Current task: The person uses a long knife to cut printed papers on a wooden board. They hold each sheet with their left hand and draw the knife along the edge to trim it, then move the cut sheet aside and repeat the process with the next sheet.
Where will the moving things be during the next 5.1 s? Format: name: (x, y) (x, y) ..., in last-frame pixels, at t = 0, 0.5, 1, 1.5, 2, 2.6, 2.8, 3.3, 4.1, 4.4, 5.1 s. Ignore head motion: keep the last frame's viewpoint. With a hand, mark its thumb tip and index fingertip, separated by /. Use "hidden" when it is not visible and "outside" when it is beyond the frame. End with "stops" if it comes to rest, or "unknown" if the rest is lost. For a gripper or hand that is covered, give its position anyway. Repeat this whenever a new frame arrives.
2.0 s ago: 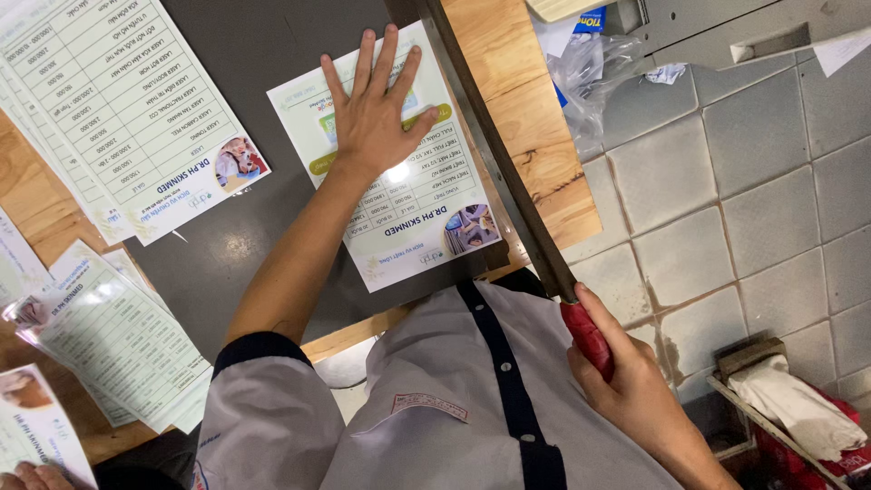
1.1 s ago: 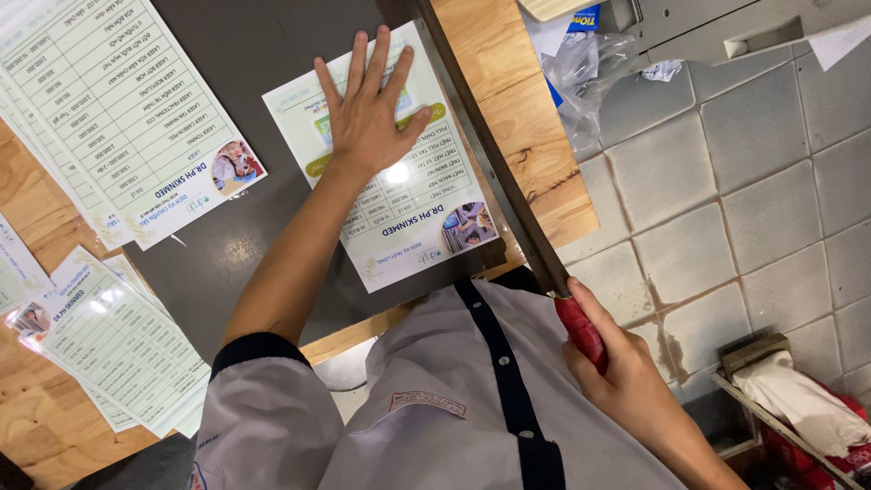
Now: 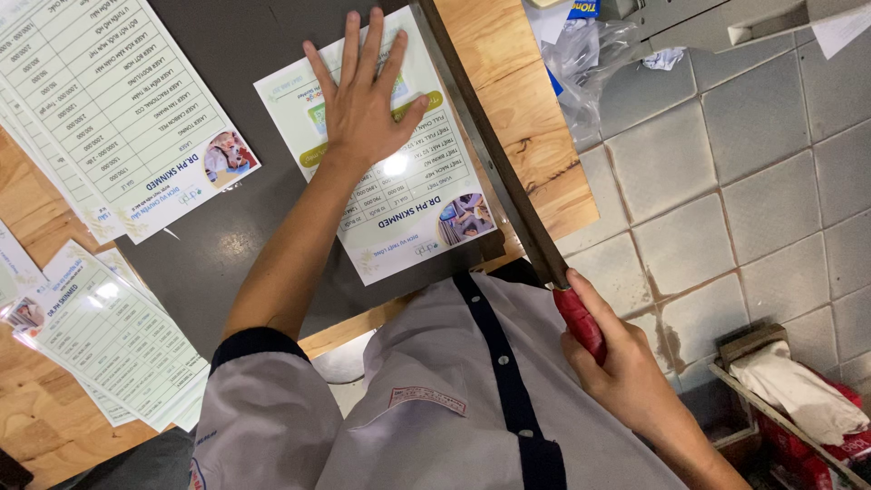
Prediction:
red-handled paper cutter blade: (512, 193) (510, 200) (513, 199) (515, 200) (512, 200) (498, 188) (497, 183) (499, 160) (434, 78) (435, 61) (458, 62)
laminated price sheet with olive stripe and QR codes: (376, 146) (365, 138) (367, 136) (366, 135) (367, 137) (377, 146) (380, 140) (391, 200) (137, 151) (75, 121) (75, 121)
laminated price table sheet with orange-tinted photo: (109, 339) (109, 339) (109, 339) (109, 339) (109, 339) (109, 339) (109, 339) (109, 339) (109, 339) (109, 339) (134, 373)
left hand: (425, 97)/(398, 31) (478, 220)/(440, 147) (480, 220)/(440, 147) (479, 218)/(442, 145) (482, 219)/(442, 149) (483, 224)/(448, 150) (481, 226)/(452, 149) (455, 318)/(457, 253) (240, 241)/(204, 193) (25, 299)/outside (95, 391)/(66, 416)
right hand: (560, 346)/(570, 268) (563, 347)/(567, 269) (561, 347)/(563, 267) (566, 343)/(571, 266) (562, 344)/(570, 269) (532, 302)/(538, 251) (533, 294)/(537, 243) (543, 283)/(553, 226) (538, 274)/(555, 217) (544, 272)/(561, 215) (550, 288)/(578, 232)

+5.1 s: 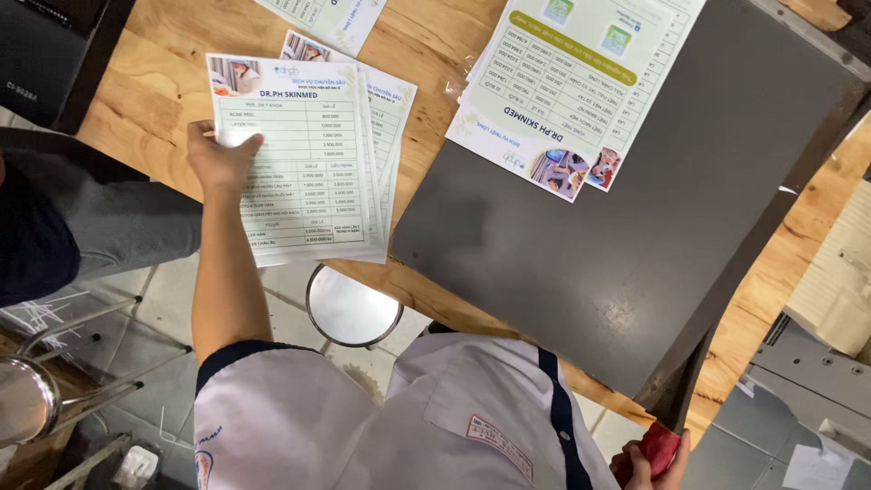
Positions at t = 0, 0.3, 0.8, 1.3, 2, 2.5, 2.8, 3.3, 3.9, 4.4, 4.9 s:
red-handled paper cutter blade: (746, 265) (746, 262) (749, 276) (731, 320) (820, 366) (776, 336) (774, 337) (781, 337) (776, 344) stops
laminated price table sheet with orange-tinted photo: (288, 155) (248, 135) (503, 218) (590, 275) (623, 231) (630, 220) (629, 221) (630, 220) (643, 216) stops
left hand: (260, 135)/(218, 123) (193, 121)/(168, 105) (492, 175)/(495, 141) (665, 289)/(688, 250) (704, 283)/(725, 233) (710, 274)/(732, 225) (710, 272)/(735, 224) (711, 272)/(734, 223) (687, 301)/(743, 221) stops
right hand: (634, 449)/(691, 436) (641, 445)/(697, 423) (639, 434)/(691, 410) (649, 419)/(697, 396) (739, 475)/(809, 435) (710, 467)/(764, 425) (709, 462)/(765, 420) (715, 459)/(770, 420) (715, 456)/(769, 418) stops

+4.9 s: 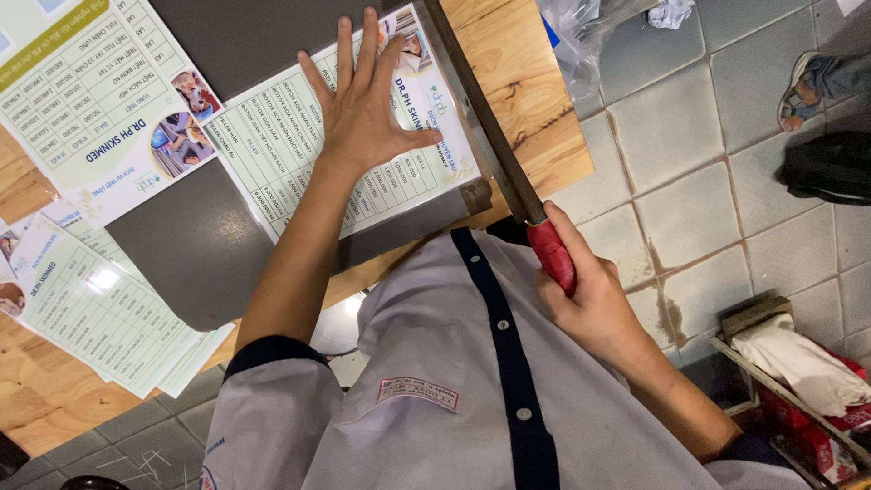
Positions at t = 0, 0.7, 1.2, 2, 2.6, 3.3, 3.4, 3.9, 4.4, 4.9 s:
red-handled paper cutter blade: (495, 140) (480, 135) (497, 133) (499, 129) (495, 128) (504, 138) (504, 142) (507, 145) (483, 135) (474, 132)
laminated price table sheet with orange-tinted photo: (342, 128) (338, 135) (335, 128) (352, 91) (349, 89) (344, 87) (345, 90) (345, 92) (345, 92) (339, 117)
left hand: (443, 154)/(400, 39) (439, 134)/(438, 61) (386, 69)/(352, 9) (388, 21)/outside unknown
right hand: (540, 281)/(550, 204) (518, 260)/(528, 194) (550, 291)/(566, 203) (545, 283)/(562, 201) (541, 281)/(559, 200) (542, 279)/(559, 199) (545, 280)/(561, 202) (544, 281)/(559, 202) (518, 255)/(529, 194) (513, 245)/(519, 188)

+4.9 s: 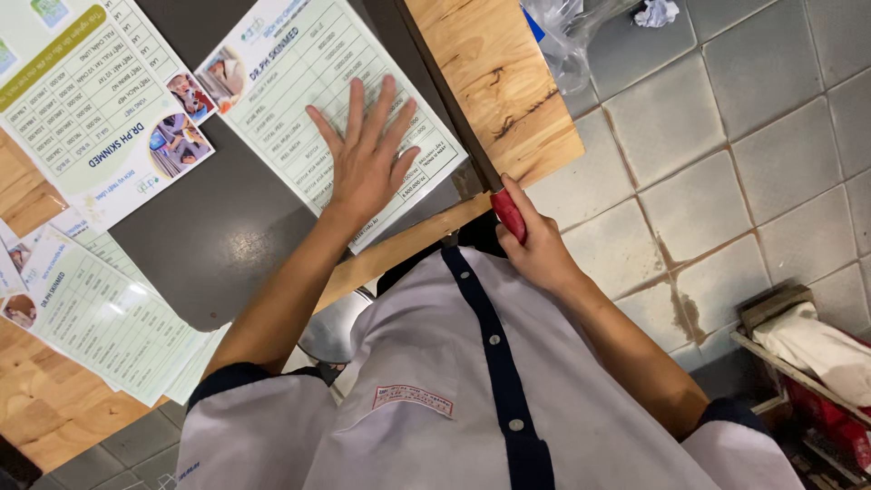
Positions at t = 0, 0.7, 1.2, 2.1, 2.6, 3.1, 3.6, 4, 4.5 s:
red-handled paper cutter blade: (463, 122) (478, 122) (472, 107) (472, 113) stops
laminated price table sheet with orange-tinted photo: (331, 112) (337, 196) (335, 145) (332, 140) stops
left hand: (421, 146)/(417, 96) (413, 162)/(391, 101) (417, 127)/(390, 53) (416, 125)/(390, 49) (416, 123)/(389, 52) (421, 146)/(387, 50) stops
right hand: (507, 232)/(510, 175) (530, 249)/(535, 177) (524, 249)/(530, 168) (518, 249)/(528, 174) (518, 248)/(527, 177) (514, 243)/(526, 174) stops

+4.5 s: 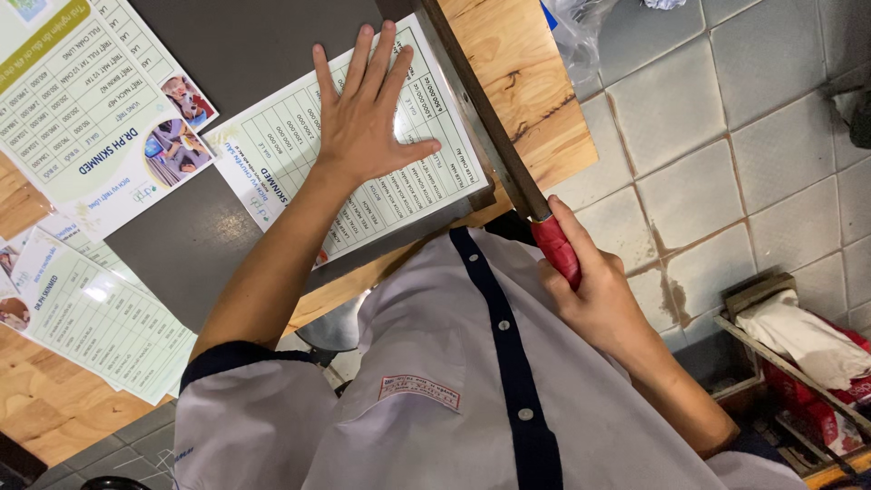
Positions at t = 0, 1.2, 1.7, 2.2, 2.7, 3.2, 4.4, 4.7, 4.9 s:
red-handled paper cutter blade: (501, 140) (503, 143) (481, 139) (481, 130) (505, 134) (492, 126) stops
laminated price table sheet with orange-tinted photo: (344, 147) (346, 146) (343, 149) (323, 176) (322, 130) (335, 89) stops
left hand: (440, 155)/(404, 50) (439, 156)/(403, 51) (439, 154)/(400, 50) (412, 144)/(412, 113) (375, 70)/(354, 7) (376, 11)/outside (379, 7)/outside (378, 8)/outside (377, 14)/outside
right hand: (541, 270)/(553, 198) (543, 269)/(553, 198) (512, 243)/(520, 183) (518, 248)/(528, 191) (545, 312)/(570, 205) (542, 289)/(558, 203) (538, 284)/(551, 199) stops

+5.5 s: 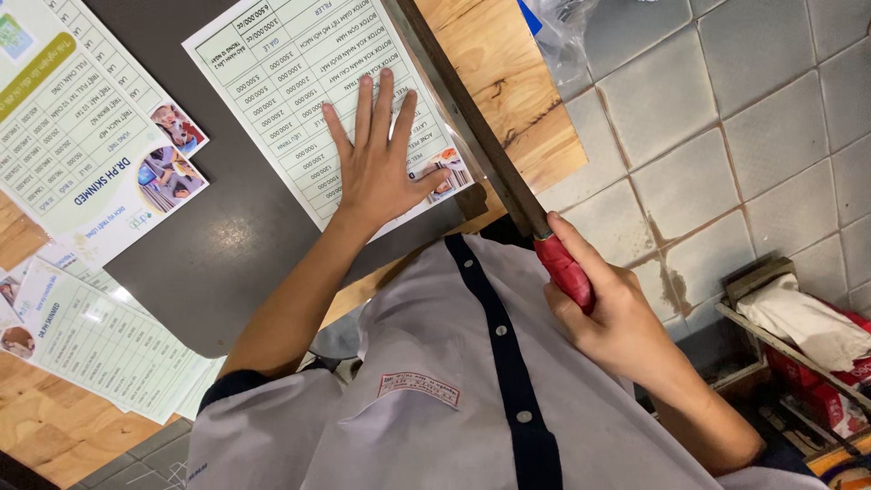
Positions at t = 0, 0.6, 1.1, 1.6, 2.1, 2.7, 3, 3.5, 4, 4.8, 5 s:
red-handled paper cutter blade: (495, 152) (496, 153) (495, 150) (497, 150) (498, 152) (500, 154) (472, 142) (460, 78) (449, 38) outside outside
laminated price table sheet with orange-tinted photo: (329, 106) (331, 106) (329, 106) (332, 106) (333, 107) (336, 107) (331, 110) (322, 110) (95, 274) (117, 243) (117, 243)
laminated price table sheet with brown photo: (98, 340) (98, 340) (98, 340) (98, 340) (98, 340) (98, 340) (98, 340) (98, 340) (98, 340) (98, 340) (151, 371)
left hand: (449, 179)/(408, 94) (451, 177)/(408, 95) (452, 177)/(407, 96) (451, 177)/(407, 94) (453, 177)/(408, 95) (451, 181)/(412, 99) (452, 181)/(416, 97) (462, 220)/(430, 160) (200, 231)/(173, 223) (128, 333)/(106, 372) (172, 364)/(139, 400)
right hand: (548, 295)/(554, 213) (548, 293)/(553, 213) (548, 293)/(553, 211) (550, 291)/(554, 211) (549, 292)/(554, 212) (553, 290)/(558, 212) (515, 255)/(520, 201) (522, 228)/(533, 164) (557, 217)/(569, 148) (579, 216)/(593, 151) (554, 222)/(560, 163)

